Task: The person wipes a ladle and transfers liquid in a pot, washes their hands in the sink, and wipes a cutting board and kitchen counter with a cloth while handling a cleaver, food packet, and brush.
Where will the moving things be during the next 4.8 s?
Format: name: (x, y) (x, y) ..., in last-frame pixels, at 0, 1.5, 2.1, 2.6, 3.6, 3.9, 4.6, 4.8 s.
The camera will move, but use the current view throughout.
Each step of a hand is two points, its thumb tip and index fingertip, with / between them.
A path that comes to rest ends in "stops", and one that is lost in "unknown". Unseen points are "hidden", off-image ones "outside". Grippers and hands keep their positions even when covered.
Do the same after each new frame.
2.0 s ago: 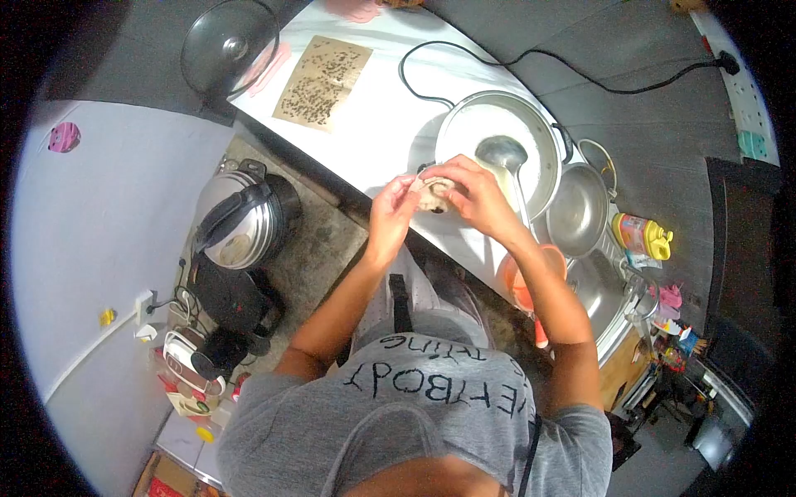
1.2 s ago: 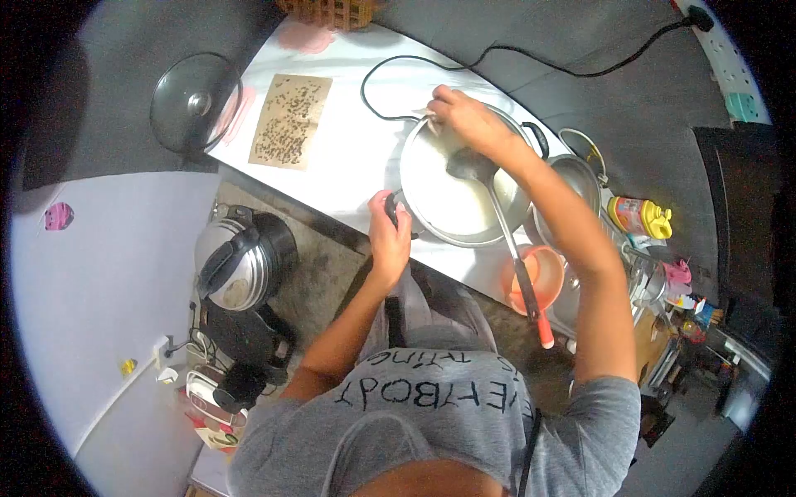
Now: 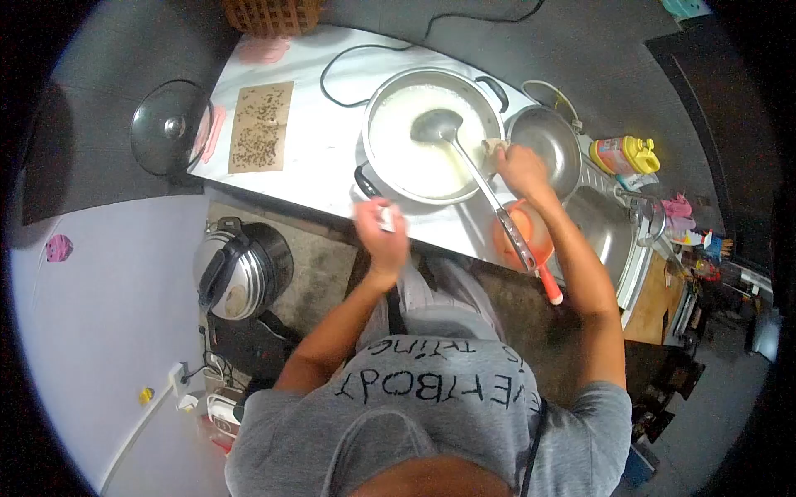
beige dishcloth: (493, 152) (435, 196) (412, 158) (478, 135) (465, 167) (438, 190) (440, 161) (441, 151)
long steel ladle: (483, 184) (404, 176) (413, 180) (419, 171) (428, 184) stops
left hand: (393, 209)/(384, 201) (388, 221)/(399, 246) (390, 229)/(404, 254) (386, 234)/(399, 263) (426, 259)/(421, 266) (425, 262)/(418, 264) stops
right hand: (500, 151)/(511, 160) (438, 198)/(438, 184) (419, 159)/(414, 133) (492, 130)/(483, 126) (471, 172)/(466, 152) (454, 207)/(431, 201) (449, 192)/(441, 185) (453, 177)/(446, 172)

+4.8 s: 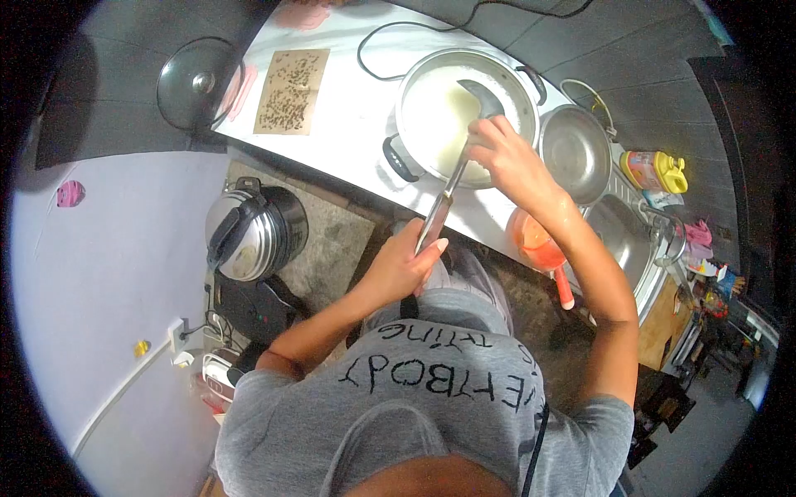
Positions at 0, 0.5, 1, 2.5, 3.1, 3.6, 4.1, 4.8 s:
beige dishcloth: (478, 132) (474, 140) (494, 138) (492, 120) (574, 155) (622, 230) (631, 275) (622, 266)
long steel ladle: (460, 164) (458, 164) (463, 160) (465, 161) (472, 163) (487, 167) (483, 175) (483, 175)
left hand: (444, 244)/(433, 244) (440, 244)/(429, 243) (444, 245)/(433, 248) (450, 249)/(435, 244) (478, 233)/(474, 239) (507, 235)/(508, 236) (486, 254)/(504, 242) (467, 193)/(483, 180)
right hand: (486, 160)/(480, 153) (480, 173)/(468, 164) (494, 147)/(496, 136) (478, 123)/(494, 122) (576, 147)/(574, 147) (632, 225)/(624, 217) (639, 272)/(635, 266) (630, 261)/(625, 256)

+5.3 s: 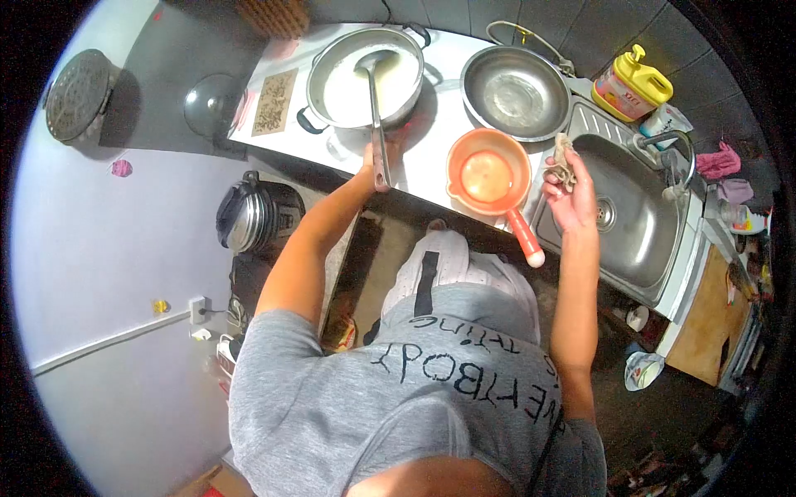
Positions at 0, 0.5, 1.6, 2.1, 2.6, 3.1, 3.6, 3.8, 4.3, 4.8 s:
beige dishcloth: (561, 165) (545, 167) (606, 208) (590, 191) (584, 204) (644, 222) (670, 187) (666, 190) (689, 194) (616, 220)
long steel ladle: (376, 114) (376, 114) (363, 131) (353, 139) (369, 105) (374, 118) stops
orange plastic water scoop: (489, 173) (489, 173) (489, 173) (489, 173) (489, 173) (489, 173) (584, 184) (617, 197) (632, 202) (594, 182)
chrome faucet lever: hidden hidden hidden hidden hidden (683, 184) (675, 170) (668, 168) (680, 170) (675, 178)
left hand: (398, 141)/(406, 122) (402, 142)/(403, 126) (380, 163)/(387, 171) (374, 179)/(382, 188) (387, 149)/(393, 155) (508, 228)/(510, 241) (608, 267)/(594, 251) (626, 262)/(618, 253) (637, 264)/(633, 257) (607, 272)/(598, 258)
right hand: (569, 153)/(561, 151) (552, 153)/(544, 151) (611, 194)/(605, 194) (598, 180)/(591, 177) (594, 197)/(588, 195) (646, 217)/(646, 208) (667, 187)/(668, 178) (662, 191)/(664, 183) (683, 194)/(698, 176) (622, 223)/(629, 209)

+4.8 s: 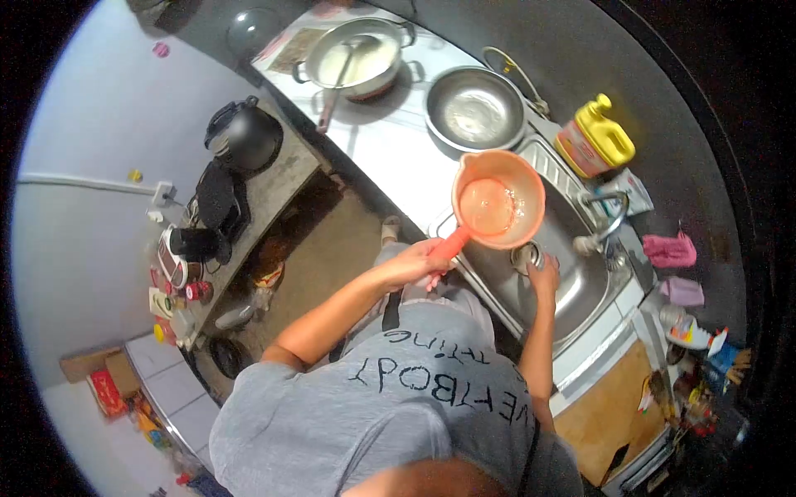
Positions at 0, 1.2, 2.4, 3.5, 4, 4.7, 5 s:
beige dishcloth: (527, 257) hidden hidden (531, 255) (531, 255) (530, 256) (546, 241)
long steel ladle: (337, 84) (371, 52) (346, 41) (348, 88) stops
orange plastic water scoop: (498, 199) (308, 35) (260, 48) (475, 107) stops
left hand: (453, 265)/(455, 254) (273, 77)/(270, 71) (238, 83)/(252, 82) (461, 130)/(465, 140) (516, 224)/(516, 229) (539, 245)/(533, 240) (549, 222)/(549, 238)
right hand: (534, 263)/(549, 255) (370, 71)/(385, 72) (337, 58)/(338, 73) (581, 264)/(586, 259) (573, 227)/(564, 226) (539, 248)/(547, 244) (553, 237)/(556, 233)

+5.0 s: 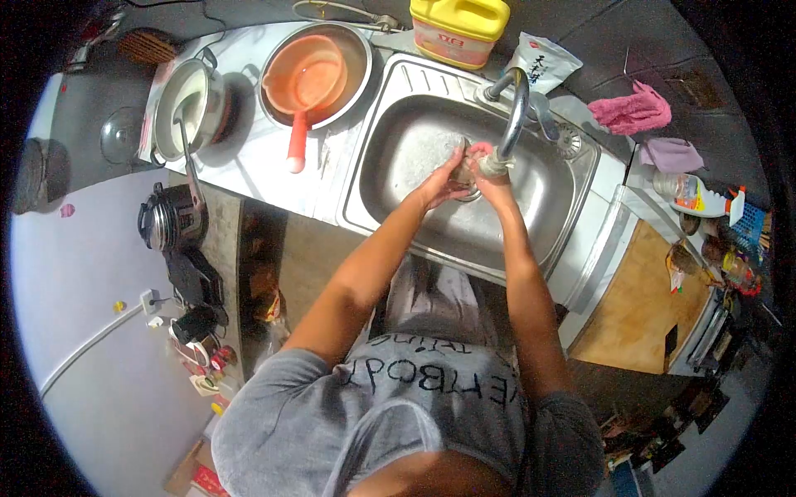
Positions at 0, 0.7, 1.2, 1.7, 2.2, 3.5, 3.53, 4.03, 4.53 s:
beige dishcloth: (465, 168) (449, 172) (451, 168) (453, 163) (474, 161) (484, 182) (481, 180) (468, 197) (454, 216)
left hand: (453, 147)/(471, 161) (445, 162)/(453, 168) (469, 149)/(477, 139) (436, 151)/(455, 158) (470, 153)/(495, 156) (487, 171)/(494, 170) (484, 171)/(491, 169) (452, 166)/(445, 189) (448, 191)/(472, 200)
right hand: (469, 160)/(472, 154) (446, 168)/(452, 162) (446, 169)/(445, 151) (472, 151)/(466, 147) (472, 149)/(477, 138) (525, 181)/(539, 161) (523, 187)/(534, 168) (471, 222)/(470, 210) (465, 224)/(471, 216)

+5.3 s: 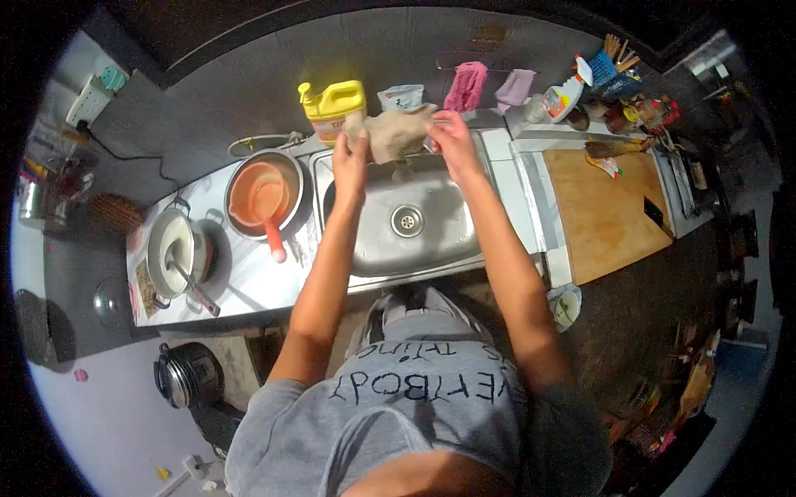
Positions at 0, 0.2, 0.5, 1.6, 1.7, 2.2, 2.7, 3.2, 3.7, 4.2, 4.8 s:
pink towel: (465, 87) (465, 87) (465, 87) (510, 278) (546, 336) (614, 422) (647, 382) (681, 366) (701, 385) (708, 367) (719, 368)
left hand: (367, 135)/(368, 132) (372, 142)/(381, 143) (391, 204)/(392, 193) (539, 282)/(555, 287) (556, 313)/(569, 320) (641, 400)/(647, 415) (660, 378)/(658, 384) (692, 363)/(688, 371) (719, 373)/(717, 378) (718, 369)/(715, 374) (724, 367)/(722, 369)
right hand: (426, 124)/(432, 123) (414, 142)/(420, 138) (433, 180)/(433, 164) (541, 310)/(564, 280) (554, 322)/(583, 289) (647, 441)/(661, 414) (657, 395)/(662, 387) (684, 373)/(691, 369) (708, 383)/(705, 378) (710, 367)/(708, 371) (723, 367)/(723, 367)

